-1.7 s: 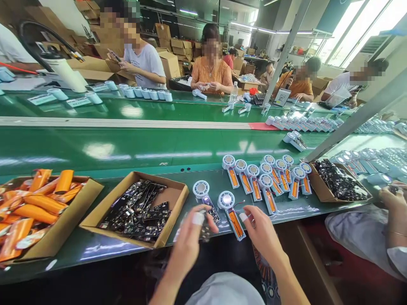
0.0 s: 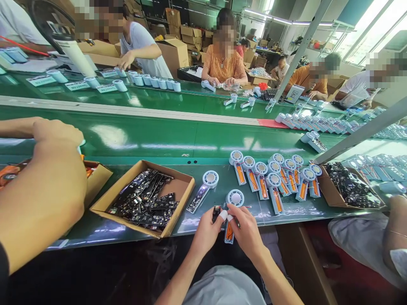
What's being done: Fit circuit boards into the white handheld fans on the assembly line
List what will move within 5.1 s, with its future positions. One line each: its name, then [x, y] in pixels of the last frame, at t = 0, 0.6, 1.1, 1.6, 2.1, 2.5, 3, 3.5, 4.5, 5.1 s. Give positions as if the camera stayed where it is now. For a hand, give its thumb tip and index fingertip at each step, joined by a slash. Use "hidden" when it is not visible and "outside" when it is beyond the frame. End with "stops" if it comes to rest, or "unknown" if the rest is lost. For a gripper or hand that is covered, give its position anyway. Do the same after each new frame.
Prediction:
black circuit board: [216, 213] [218, 213] [216, 210] [217, 216] [222, 221] [220, 218] [217, 215] [219, 215] [214, 223] [208, 220]
left hand: [227, 210]/[222, 220] [227, 212]/[224, 218] [226, 209]/[220, 220] [221, 215]/[220, 228] [214, 223]/[221, 227] [218, 218]/[220, 228] [212, 221]/[219, 213] [214, 223]/[222, 220] [216, 223]/[224, 213] [219, 218]/[225, 214]
right hand: [233, 216]/[223, 206] [232, 214]/[221, 205] [231, 215]/[225, 213] [232, 214]/[226, 217] [230, 216]/[228, 222] [231, 215]/[223, 213] [243, 218]/[238, 211] [227, 215]/[221, 217] [230, 213]/[226, 219] [227, 212]/[222, 212]

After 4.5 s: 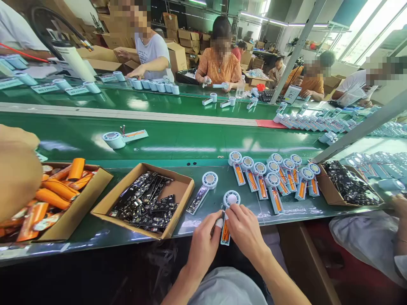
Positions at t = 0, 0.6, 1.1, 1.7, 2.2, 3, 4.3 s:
black circuit board: [215, 225] [209, 222] [216, 218] [218, 225] [216, 222] [213, 230] [243, 241]
left hand: [217, 224]/[225, 214] [220, 219]/[226, 216] [215, 220]/[221, 208] [210, 234]/[228, 222] [214, 224]/[215, 216] [218, 227]/[222, 219] [233, 222]/[233, 223]
right hand: [231, 215]/[227, 221] [228, 214]/[223, 214] [238, 216]/[234, 206] [232, 217]/[223, 216] [230, 216]/[221, 217] [230, 218]/[222, 222] [236, 217]/[234, 224]

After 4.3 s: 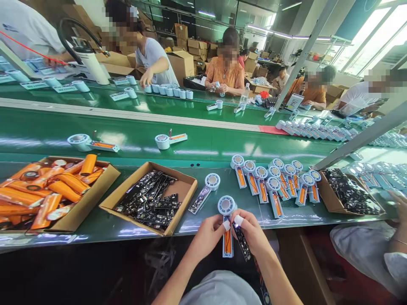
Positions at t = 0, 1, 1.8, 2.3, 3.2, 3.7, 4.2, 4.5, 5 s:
white handheld fan: [207, 190] [207, 190] [207, 190] [207, 190] [210, 189] [230, 138] [253, 143] stops
white handheld fan: [227, 220] [224, 208] [230, 213] [225, 203] [225, 189] [237, 136] [259, 140] stops
white handheld fan: [169, 141] [169, 141] [169, 141] [169, 141] [169, 141] [169, 141] [169, 141] [169, 122] [158, 123]
white handheld fan: [91, 143] [91, 143] [91, 143] [91, 143] [91, 143] [91, 143] [91, 143] [91, 143] [83, 101]
black circuit board: [242, 240] [234, 221] [234, 224] [227, 214] [225, 196] [242, 144] [262, 146] stops
left hand: [233, 222]/[232, 223] [225, 214]/[222, 207] [230, 216]/[231, 213] [227, 212]/[224, 202] [213, 194]/[219, 205] [209, 208]/[213, 201] [210, 210]/[217, 206] [209, 211]/[216, 207] [207, 215]/[215, 209]
right hand: [235, 216]/[233, 223] [238, 225]/[234, 227] [235, 224]/[232, 234] [232, 232]/[228, 208] [217, 207]/[218, 202] [233, 156]/[235, 152] [227, 145]/[224, 141] [180, 144]/[180, 141] [169, 143]/[175, 145]

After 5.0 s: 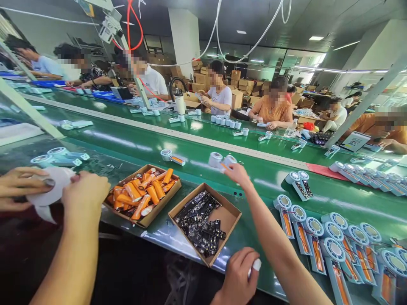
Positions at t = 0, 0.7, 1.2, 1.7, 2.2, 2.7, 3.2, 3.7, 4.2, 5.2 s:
white handheld fan: [231, 164] [295, 258] [288, 250] stops
white handheld fan: [218, 163] [291, 276] [283, 263] [285, 267] [280, 263] [281, 266] [281, 263] [279, 264] [281, 264] [276, 265]
black circuit board: hidden [192, 207] [253, 267] [252, 257] [242, 254] [256, 267] [254, 258] [253, 259] [248, 252] [252, 263]
left hand: [253, 263]/[262, 259] [198, 207]/[197, 202] [257, 272]/[259, 266] [266, 257]/[265, 262] [254, 251]/[249, 246] [264, 261]/[268, 261] [266, 257]/[262, 266] [268, 260]/[257, 270] [260, 251]/[257, 260] [248, 272]/[254, 280]
right hand: [224, 171]/[227, 173] [294, 277]/[288, 261] [277, 257]/[269, 255] [271, 262]/[262, 260] [267, 260]/[261, 259] [273, 267]/[266, 238] [267, 274]/[265, 247] [270, 273]/[259, 264] [265, 264]/[256, 260] [262, 267]/[256, 270]

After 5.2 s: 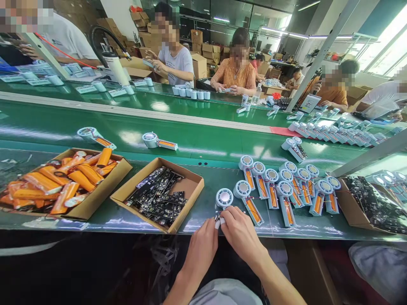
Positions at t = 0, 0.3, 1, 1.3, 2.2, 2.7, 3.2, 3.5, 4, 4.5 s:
black circuit board: [217, 218] [218, 219] [221, 227] [223, 221] [217, 223] [219, 222] [214, 223] [215, 224] [221, 223] [215, 225]
left hand: [212, 226]/[219, 230] [213, 224]/[217, 233] [218, 231]/[225, 223] [220, 227]/[228, 212] [222, 220]/[225, 218] [217, 227]/[222, 217] [218, 223]/[221, 218] [219, 224]/[224, 218] [214, 231]/[227, 225] [209, 231]/[219, 224]
right hand: [225, 218]/[219, 222] [227, 217]/[217, 216] [239, 215]/[229, 213] [230, 211]/[225, 212] [230, 216]/[225, 217] [231, 216]/[224, 218] [230, 215]/[222, 214] [228, 215]/[222, 213] [230, 219]/[220, 211] [228, 212]/[221, 208]

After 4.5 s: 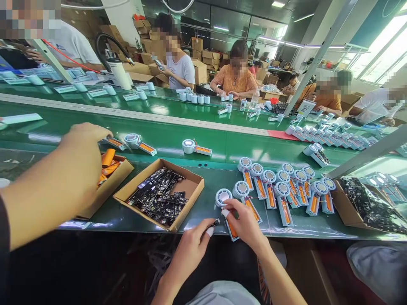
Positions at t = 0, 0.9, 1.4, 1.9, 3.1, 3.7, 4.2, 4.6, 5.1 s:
white handheld fan: [227, 211] [227, 210] [226, 212] [227, 219] [219, 214] [212, 205] [219, 199] stops
black circuit board: [214, 224] [214, 219] [216, 223] [242, 241] [227, 226] [216, 217] [221, 208] stops
left hand: [209, 229]/[218, 222] [213, 224]/[221, 215] [217, 225]/[225, 217] [236, 224]/[235, 219] [220, 216]/[220, 211] [214, 213]/[211, 205] [180, 201]/[190, 193] [163, 193]/[168, 197] [216, 221]/[214, 207]
right hand: [227, 211]/[220, 207] [228, 214]/[219, 215] [225, 214]/[220, 212] [232, 225]/[232, 226] [227, 227]/[226, 219] [221, 234]/[215, 205] [221, 218]/[224, 197] [259, 207]/[253, 204] [247, 203]/[239, 201]

